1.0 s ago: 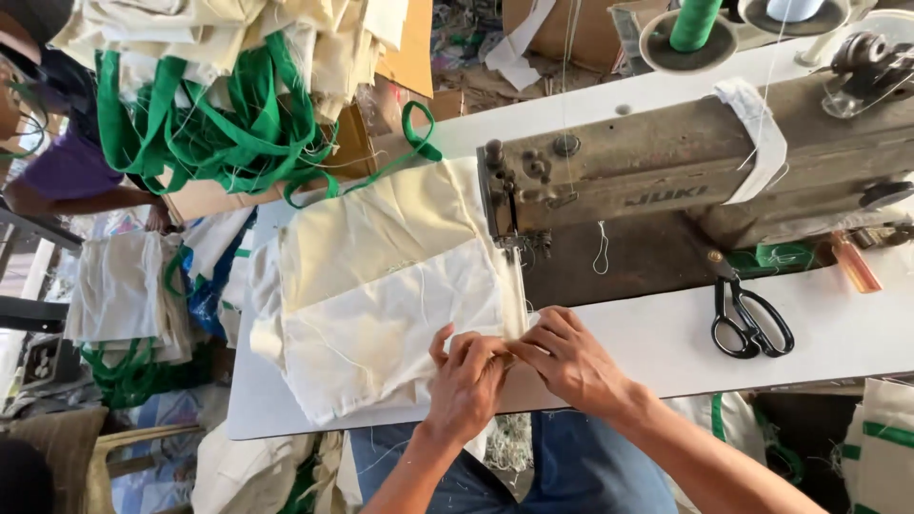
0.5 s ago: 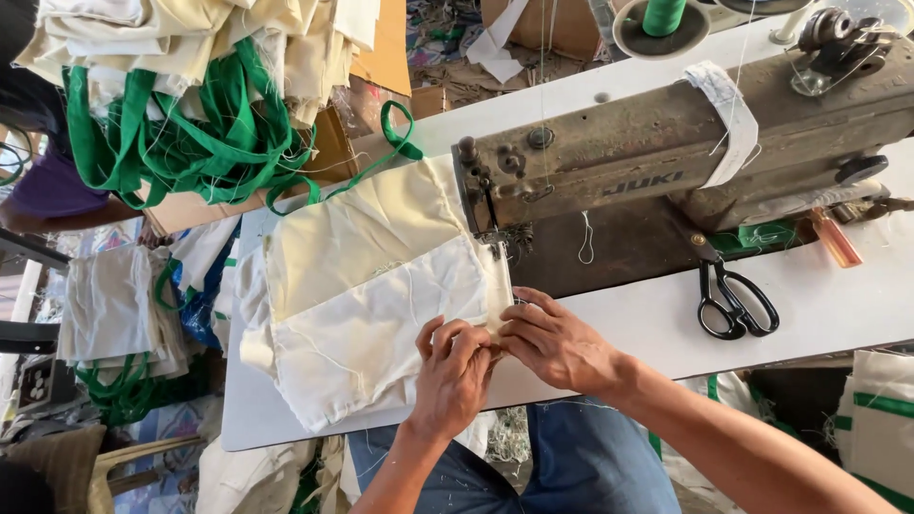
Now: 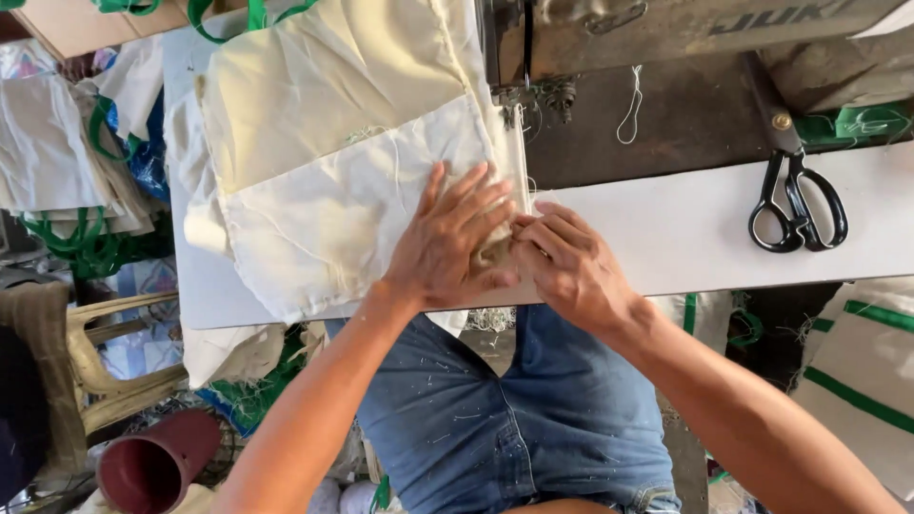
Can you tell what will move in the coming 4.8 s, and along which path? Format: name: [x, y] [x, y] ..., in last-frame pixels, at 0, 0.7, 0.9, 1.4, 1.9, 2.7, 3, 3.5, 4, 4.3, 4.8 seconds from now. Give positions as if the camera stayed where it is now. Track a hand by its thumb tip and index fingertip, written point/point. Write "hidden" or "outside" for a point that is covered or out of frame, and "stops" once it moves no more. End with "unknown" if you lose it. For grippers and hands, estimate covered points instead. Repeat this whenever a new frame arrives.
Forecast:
cream and white fabric bag with green handles: [351, 150] [350, 104] [350, 85] [341, 92] [346, 97] [341, 101] [343, 100] [346, 96] stops
left hand: [523, 282]/[514, 205] [522, 231]/[512, 159] [512, 201]/[511, 136] [514, 185]/[507, 151] [513, 181]/[508, 177] [503, 159]/[495, 171] [502, 157]/[497, 171] [509, 162]/[499, 173] [509, 168]/[504, 170] [513, 170]/[504, 172] [497, 158]/[499, 173]
right hand: [522, 242]/[526, 255] [516, 183]/[523, 201] [529, 152]/[518, 174] [523, 153]/[518, 174] [515, 163]/[516, 174] [523, 206]/[524, 172] [523, 207]/[533, 186] [524, 212]/[519, 170] [527, 221]/[519, 172] [529, 241]/[518, 174] [517, 244]/[523, 179]

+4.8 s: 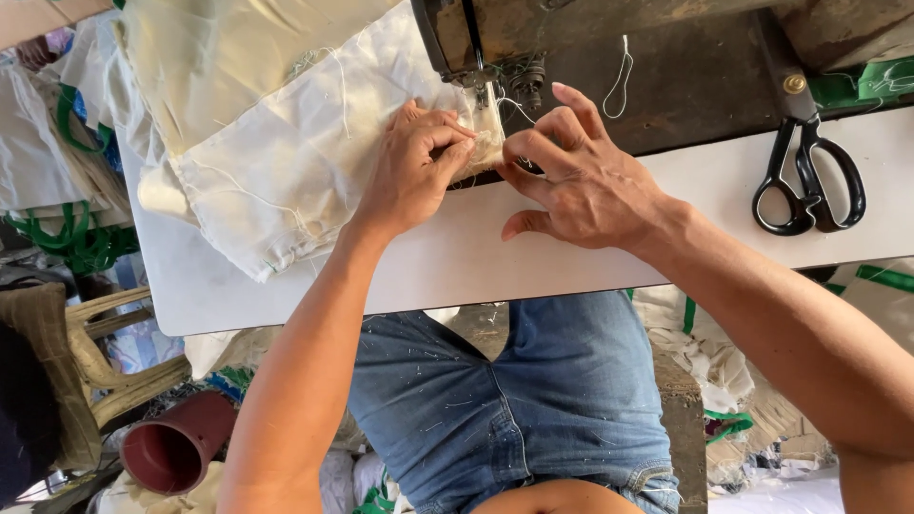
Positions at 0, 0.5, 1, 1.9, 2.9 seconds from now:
left hand: [472, 143]/[476, 158] [489, 169]/[486, 162] [483, 173]/[483, 159] [469, 160]/[480, 146] [477, 161]/[487, 149]
right hand: [498, 240]/[502, 166] [498, 242]/[498, 171] [513, 284]/[491, 188] [516, 213]/[498, 139] [527, 245]/[499, 158]

